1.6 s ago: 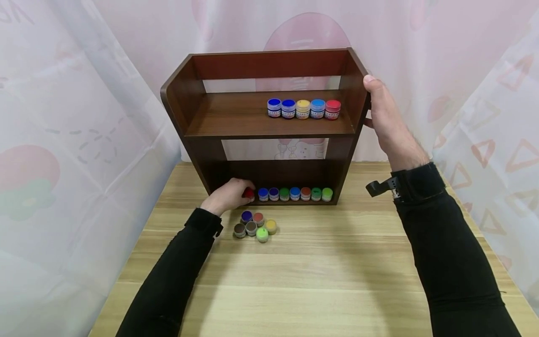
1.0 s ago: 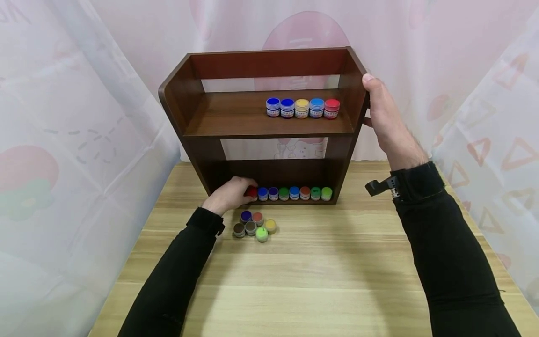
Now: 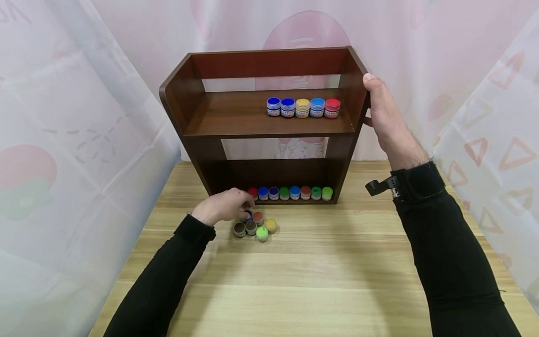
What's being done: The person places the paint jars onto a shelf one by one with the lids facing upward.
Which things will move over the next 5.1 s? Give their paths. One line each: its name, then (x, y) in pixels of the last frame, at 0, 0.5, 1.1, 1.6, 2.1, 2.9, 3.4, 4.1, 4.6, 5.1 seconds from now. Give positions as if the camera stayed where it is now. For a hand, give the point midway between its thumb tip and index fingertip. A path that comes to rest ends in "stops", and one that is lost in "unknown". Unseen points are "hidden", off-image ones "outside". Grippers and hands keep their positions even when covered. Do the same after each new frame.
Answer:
paint jar with dark purple lid: (248, 215) (245, 213) (241, 210) (241, 209) (239, 201) (240, 195) stops
left hand: (245, 213) (242, 215) (237, 213) (240, 211) (238, 202) (238, 194) (240, 193) (252, 203) (258, 218) (256, 214)

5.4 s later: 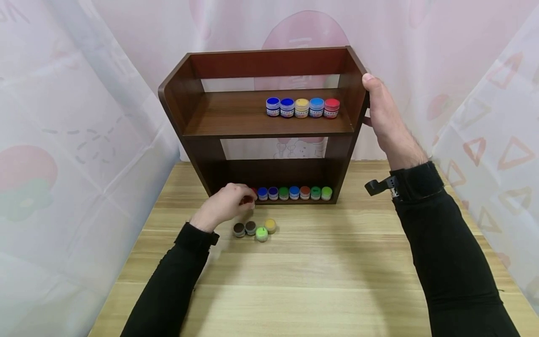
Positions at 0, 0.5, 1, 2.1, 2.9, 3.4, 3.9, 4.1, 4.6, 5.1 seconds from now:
paint jar with rust-orange lid: (248, 200) (233, 191) stops
paint jar with brown lid: (250, 227) (250, 227) (250, 227) (250, 227) (250, 227) (250, 226) (249, 213) (247, 205) (248, 185) (248, 161)
left hand: (248, 203) (234, 191) (227, 187) (230, 191) (244, 213) (249, 229) (247, 215) (246, 207) (245, 186) (245, 162)

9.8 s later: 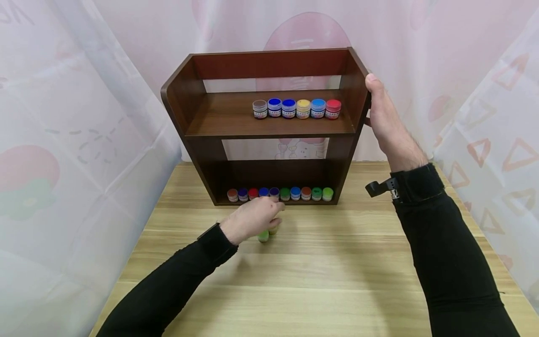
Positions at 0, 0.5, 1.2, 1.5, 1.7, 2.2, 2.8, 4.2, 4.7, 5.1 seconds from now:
paint jar with yellow lid: (273, 229) hidden hidden hidden hidden hidden hidden (261, 162) (244, 127) (240, 115)
left hand: (274, 218) (270, 225) (274, 227) (274, 232) (274, 234) (279, 233) (279, 225) (260, 162) (243, 127) (237, 110)

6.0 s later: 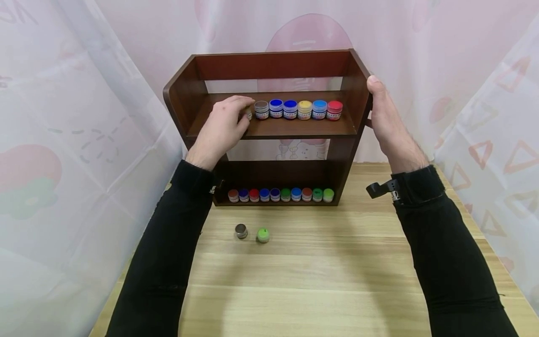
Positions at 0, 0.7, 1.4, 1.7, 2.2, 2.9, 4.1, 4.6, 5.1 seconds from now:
paint jar with dark brown lid: (241, 231) (241, 231) (241, 231) (241, 231) (241, 231) (241, 231) (240, 210) (236, 189) (230, 165)
left hand: (245, 108) (247, 107) (249, 135) (256, 154) (261, 183) (247, 220) (238, 212) (234, 189) (228, 164)

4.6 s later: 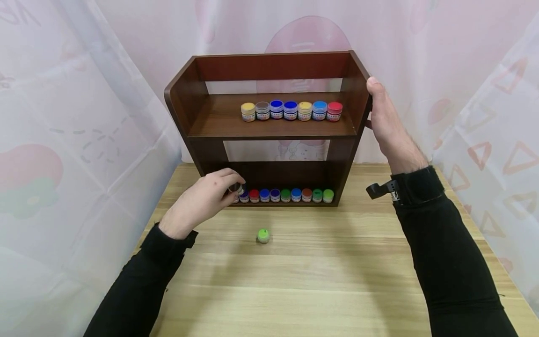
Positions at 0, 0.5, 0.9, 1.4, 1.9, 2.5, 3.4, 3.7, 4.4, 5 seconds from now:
paint jar with dark brown lid: (237, 189) (231, 166) (228, 143) (227, 122) (229, 115) (236, 113) stops
left hand: (235, 190) (229, 165) (223, 142) (223, 118) (226, 110) (233, 109) (239, 131) (246, 147) (265, 188) (268, 218)

